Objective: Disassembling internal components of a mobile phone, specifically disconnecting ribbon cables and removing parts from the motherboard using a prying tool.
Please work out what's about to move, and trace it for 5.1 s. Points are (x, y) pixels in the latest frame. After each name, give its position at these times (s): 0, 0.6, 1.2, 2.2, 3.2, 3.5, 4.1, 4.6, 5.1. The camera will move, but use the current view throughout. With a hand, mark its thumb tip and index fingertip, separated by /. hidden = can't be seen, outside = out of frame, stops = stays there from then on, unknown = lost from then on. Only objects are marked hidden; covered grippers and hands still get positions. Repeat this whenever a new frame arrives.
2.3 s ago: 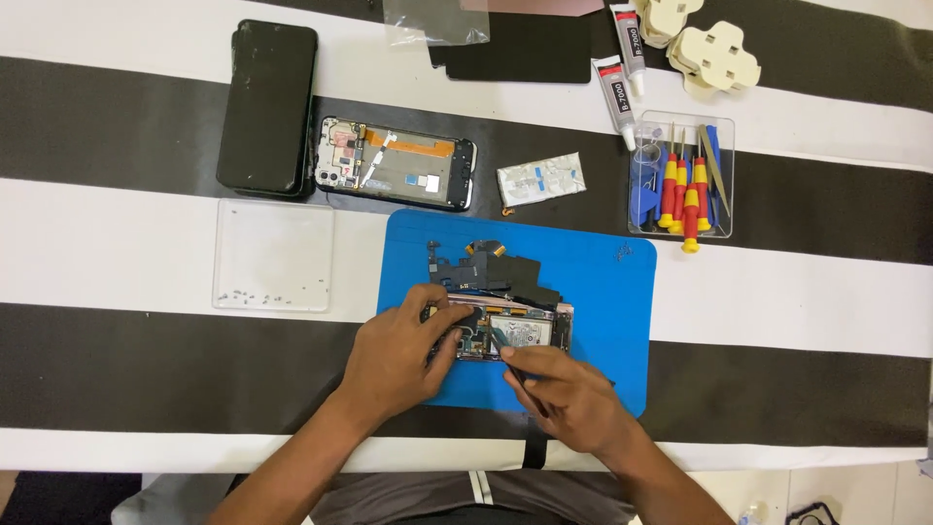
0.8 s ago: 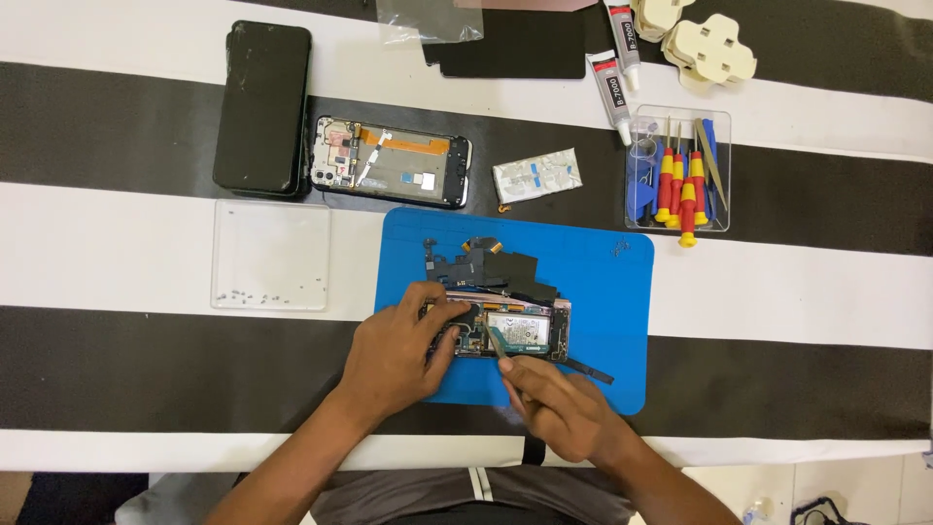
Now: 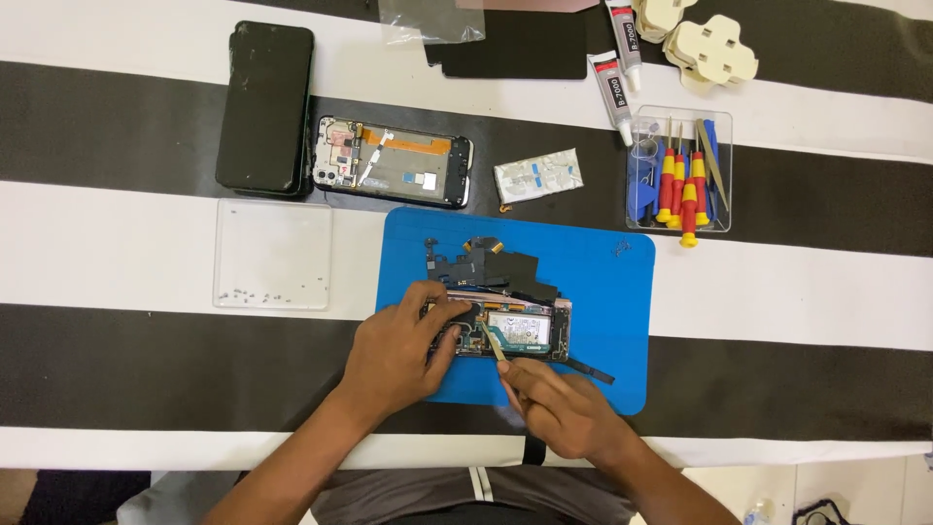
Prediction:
metal tweezers: (503, 367) (508, 366) (503, 366) (538, 340) (588, 295) stops
green ribbon cable: (512, 347) (512, 347) (512, 347) (512, 347) hidden hidden hidden hidden (494, 329)
left hand: (457, 330)/(462, 303) (457, 331)/(461, 304) (457, 331)/(461, 304) (457, 333)/(470, 313) (454, 334)/(473, 317) stops
right hand: (504, 392)/(541, 419) (507, 384)/(542, 412) (534, 396)/(510, 365) (540, 345)/(563, 359) (506, 353)/(491, 333) (503, 352)/(494, 330) (508, 348)/(495, 329) stops

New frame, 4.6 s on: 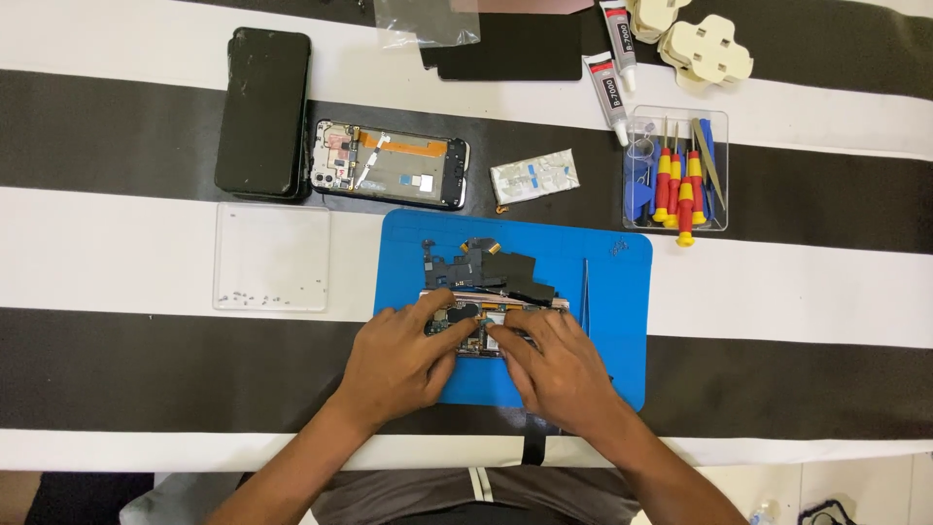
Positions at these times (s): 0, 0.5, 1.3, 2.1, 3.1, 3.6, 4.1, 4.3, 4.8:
right hand: (504, 348)/(492, 329) (509, 352)/(495, 332) (537, 349)/(510, 330) (532, 354)/(504, 332) (531, 361)/(502, 334) (529, 362)/(506, 335) stops

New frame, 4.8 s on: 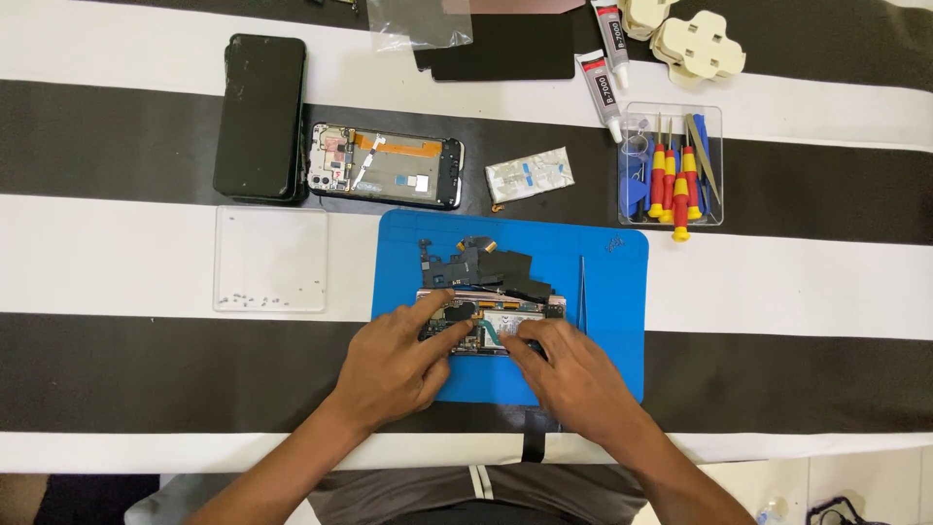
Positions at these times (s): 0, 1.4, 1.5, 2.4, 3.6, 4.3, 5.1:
right hand: (521, 361)/(504, 333) (521, 353)/(506, 330) (522, 354)/(506, 329) (521, 350)/(504, 328) (535, 357)/(498, 326) (516, 342)/(481, 321) (508, 346)/(479, 322)

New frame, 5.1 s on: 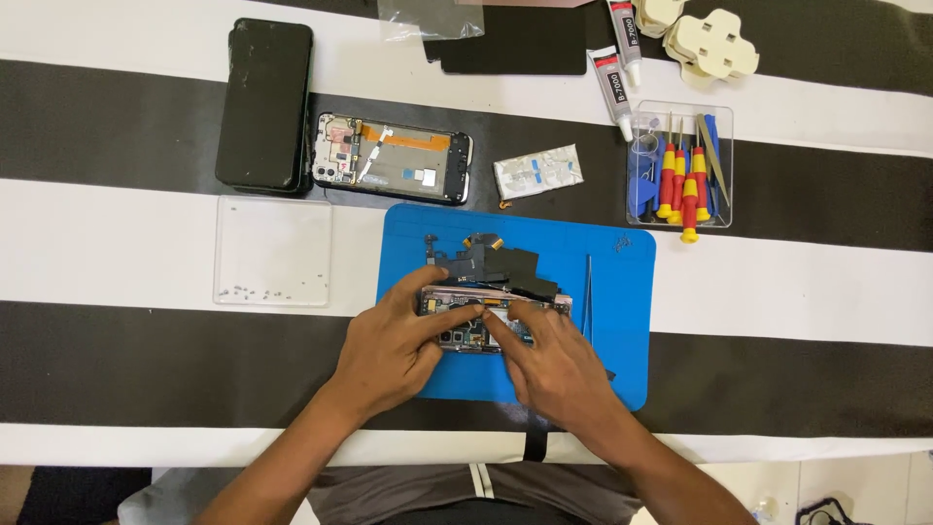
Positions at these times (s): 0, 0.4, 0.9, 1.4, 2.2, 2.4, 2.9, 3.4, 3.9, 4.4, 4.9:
green ribbon cable: hidden hidden hidden hidden hidden hidden (508, 324) (505, 319) (505, 321) (519, 332) (488, 346)
left hand: (429, 342)/(473, 314) (426, 342)/(469, 313) (428, 343)/(470, 313) (428, 340)/(471, 313) (433, 345)/(472, 326) (435, 345)/(471, 324) (428, 340)/(462, 318) (430, 341)/(467, 324) (432, 339)/(466, 323) (432, 338)/(464, 317) (432, 329)/(454, 307)
right hand: (513, 345)/(484, 320) (508, 348)/(483, 320) (508, 349)/(480, 321) (508, 346)/(477, 319) (510, 341)/(486, 320) (509, 337)/(486, 320) (533, 343)/(510, 331) (529, 325)/(509, 314) (526, 323)/(505, 314) (530, 327)/(514, 321) (487, 384)/(511, 357)

